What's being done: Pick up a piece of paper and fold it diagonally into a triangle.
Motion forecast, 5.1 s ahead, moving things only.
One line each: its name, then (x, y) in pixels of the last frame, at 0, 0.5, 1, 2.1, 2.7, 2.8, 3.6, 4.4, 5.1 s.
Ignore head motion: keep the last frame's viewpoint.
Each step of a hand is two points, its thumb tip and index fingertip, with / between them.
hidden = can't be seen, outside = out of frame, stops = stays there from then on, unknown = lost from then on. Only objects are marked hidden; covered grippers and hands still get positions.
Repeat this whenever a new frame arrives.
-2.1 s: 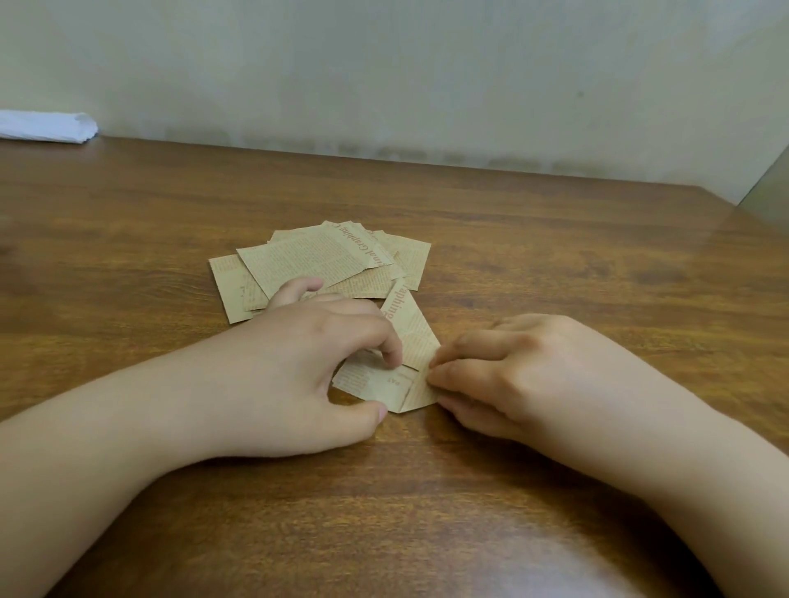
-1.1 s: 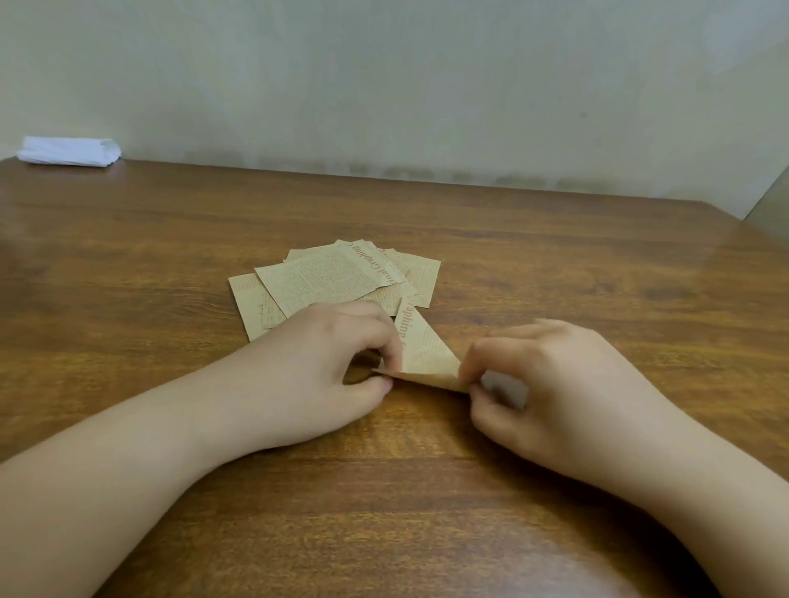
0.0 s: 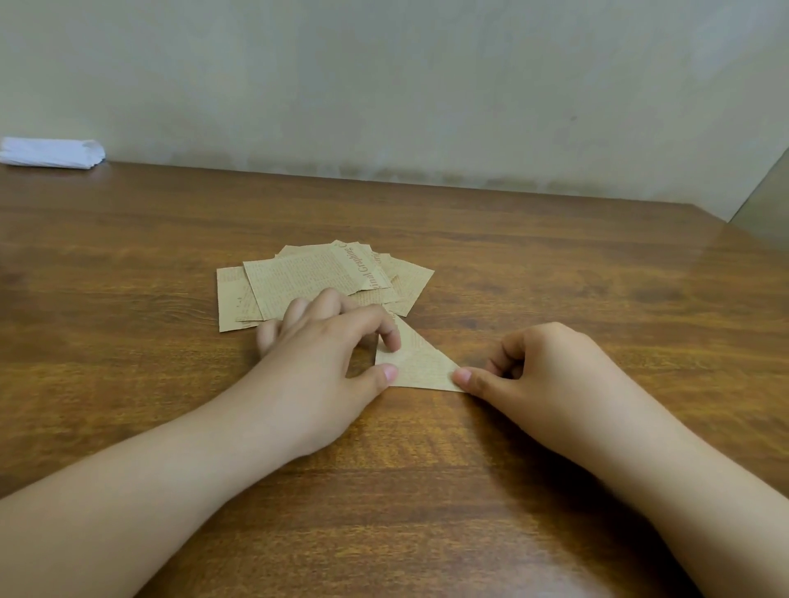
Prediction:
brown printed paper sheet: (411, 363) (422, 365) (438, 376) (411, 362) (416, 367) (416, 367) (428, 355) (440, 370) (441, 371)
left hand: (406, 352)/(404, 338) (410, 352)/(475, 355) (424, 376)/(470, 353) (419, 369)/(443, 343) (406, 369)/(443, 317) (404, 370)/(439, 328) (419, 392)/(448, 370) (431, 413)/(443, 372) (431, 419)/(435, 372)
right hand: (446, 364)/(492, 395) (455, 364)/(489, 374) (471, 365)/(446, 363) (403, 385)/(445, 387) (475, 376)/(493, 391) (483, 375)/(502, 390) (423, 412)/(395, 421) (454, 377)/(468, 380) (450, 421)/(433, 374)

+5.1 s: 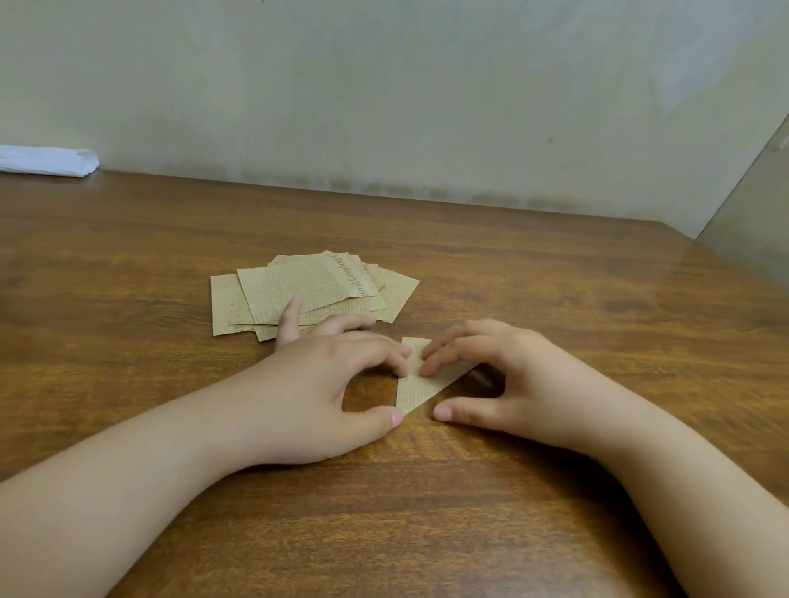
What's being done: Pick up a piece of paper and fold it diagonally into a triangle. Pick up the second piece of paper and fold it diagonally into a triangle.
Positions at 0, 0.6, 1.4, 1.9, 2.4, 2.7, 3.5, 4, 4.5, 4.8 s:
brown printed paper sheet: (423, 374) (444, 347) (472, 331) (472, 342) (471, 345) (464, 334) (489, 305) (496, 239) stops
brown printed paper sheet: (300, 285) (300, 285) (300, 285) (300, 285) (300, 285) (300, 285) (309, 276) (334, 277) (406, 290) (407, 300)
left hand: (413, 417)/(418, 375) (407, 372)/(417, 370) (434, 356)/(415, 367) (435, 324)/(445, 312) (437, 345)/(450, 344) (448, 340)/(457, 319) (326, 298)/(310, 300) (315, 285)/(333, 293) (348, 283)/(350, 285) (345, 281)/(340, 286)
right hand: (431, 420)/(416, 376) (444, 367)/(426, 343) (467, 364)/(444, 327) (471, 324)/(477, 287) (472, 332)/(458, 321) (459, 348)/(439, 335) (491, 320)/(471, 293) (375, 319)/(364, 267) (469, 254)/(442, 282) (469, 268)/(458, 308)

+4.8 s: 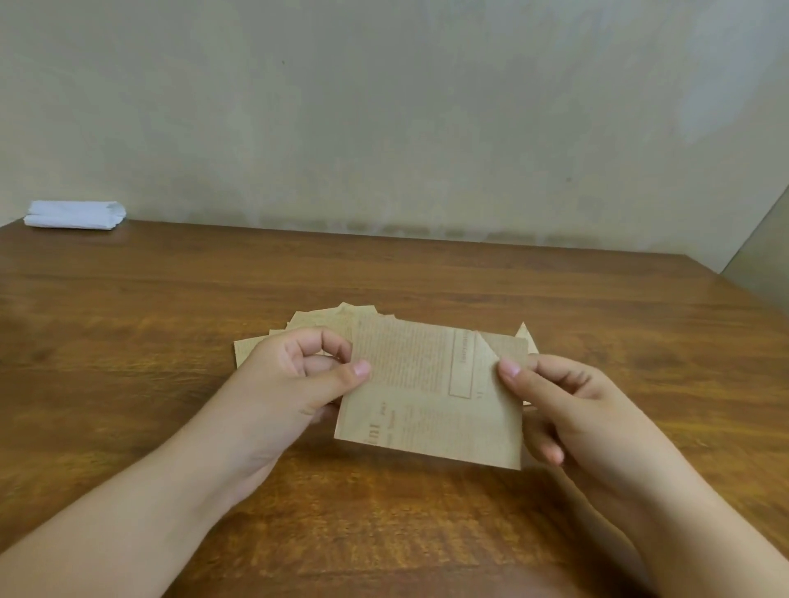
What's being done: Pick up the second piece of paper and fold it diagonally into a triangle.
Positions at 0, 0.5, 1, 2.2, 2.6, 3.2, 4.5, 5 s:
brown printed paper sheet: (434, 391) (470, 402) (450, 357) (457, 332) (453, 336) (449, 340) (502, 441) (501, 449)
left hand: (370, 365)/(364, 365) (370, 417)/(428, 365) (380, 397)/(422, 314) (412, 381)/(395, 390) (410, 376)/(384, 387) (406, 376)/(382, 389) (434, 435)/(441, 409) (440, 445)/(447, 416)
right hand: (499, 361)/(488, 399) (519, 365)/(487, 387) (457, 409)/(461, 316) (471, 370)/(478, 391) (476, 367)/(486, 390) (462, 381)/(491, 362) (479, 421)/(466, 410) (476, 415)/(465, 420)

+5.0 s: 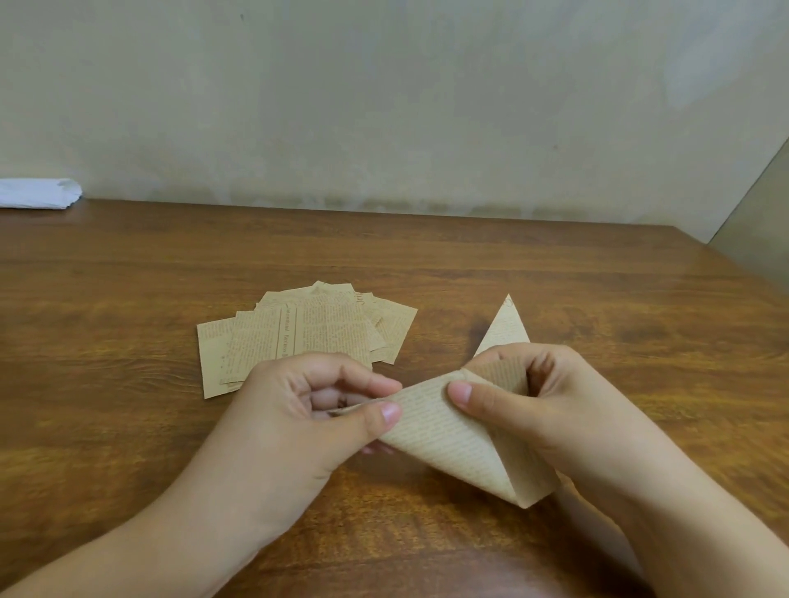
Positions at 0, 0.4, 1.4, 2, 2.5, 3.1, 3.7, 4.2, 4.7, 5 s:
brown printed paper sheet: (475, 430) (476, 412) (426, 435) (427, 443) (444, 427) (456, 429) (456, 427) (457, 423) (453, 418) (450, 415)
left hand: (408, 429)/(417, 397) (380, 387)/(378, 361) (360, 360)/(371, 361) (351, 361)/(353, 352) (348, 362)/(350, 355) (367, 379)/(379, 347) (369, 382)/(378, 351) (365, 376)/(371, 343) (363, 353)/(374, 319) (361, 362)/(362, 320)
right hand: (448, 395)/(439, 400) (455, 376)/(445, 381) (408, 410)/(437, 417) (403, 397)/(432, 419) (448, 384)/(436, 396) (455, 377)/(440, 394) (449, 390)/(446, 406) (453, 389)/(450, 405) (450, 387)/(457, 408) (453, 389)/(464, 407)

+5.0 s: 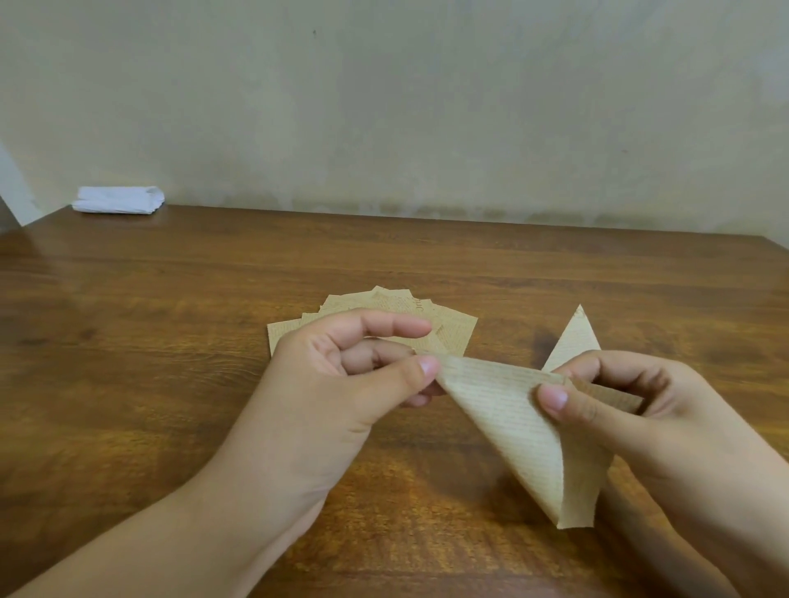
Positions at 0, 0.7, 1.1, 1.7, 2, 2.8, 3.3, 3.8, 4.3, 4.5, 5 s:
brown printed paper sheet: (540, 432) (541, 428) (538, 434) (536, 448) (545, 447) (543, 440) (545, 438) (547, 433) (543, 431) (544, 432) (546, 444)
left hand: (447, 371)/(445, 328) (442, 373)/(422, 300) (435, 379)/(402, 329) (471, 424)/(477, 399) (464, 406)/(473, 375) (453, 399)/(458, 375) (427, 346)/(460, 328) (455, 406)/(455, 362) (446, 404)/(448, 392) (441, 408)/(443, 398) (433, 400)/(428, 392)
right hand: (541, 404)/(552, 424) (516, 394)/(545, 415) (540, 407)/(535, 421) (532, 418)/(523, 425) (511, 426)/(529, 427) (540, 407)/(536, 422) (522, 421)/(535, 421) (534, 369)/(537, 415) (536, 408)/(534, 415) (544, 404)/(533, 412) (537, 405)/(532, 420)

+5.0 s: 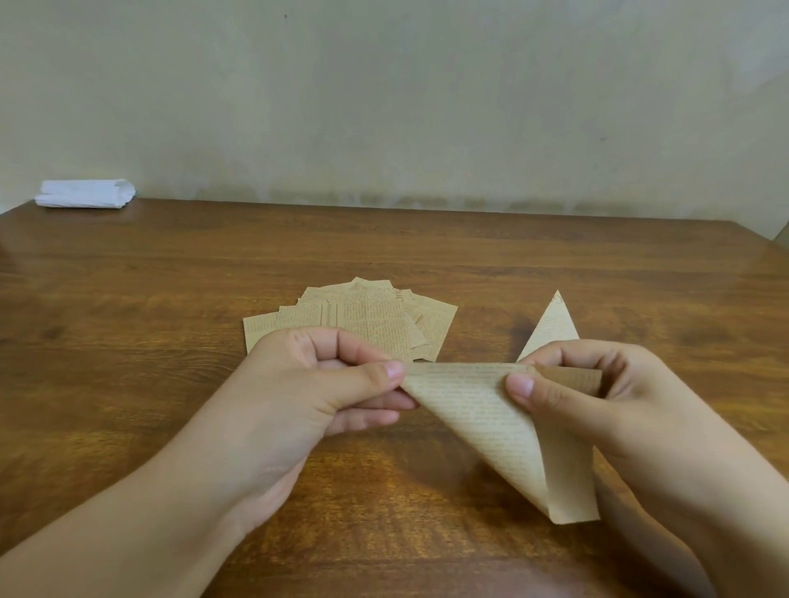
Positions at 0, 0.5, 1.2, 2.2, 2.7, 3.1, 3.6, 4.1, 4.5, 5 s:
brown printed paper sheet: (518, 428) (515, 433) (509, 433) (468, 445) (469, 445) (468, 426) (484, 427) (484, 433) (473, 418) (485, 432)
left hand: (406, 388)/(403, 380) (444, 400)/(471, 352) (458, 424)/(487, 369) (441, 462)/(476, 438) (448, 471)/(478, 416) (450, 472)/(475, 415) (436, 479)/(474, 417) stops
right hand: (508, 389)/(505, 405) (506, 391)/(509, 415) (505, 394)/(491, 406) (446, 399)/(446, 398) (440, 396)/(450, 383) (462, 486)/(435, 462) (479, 550)/(436, 498) (553, 513)/(509, 485) (412, 474)/(437, 483) (494, 448)/(513, 465)

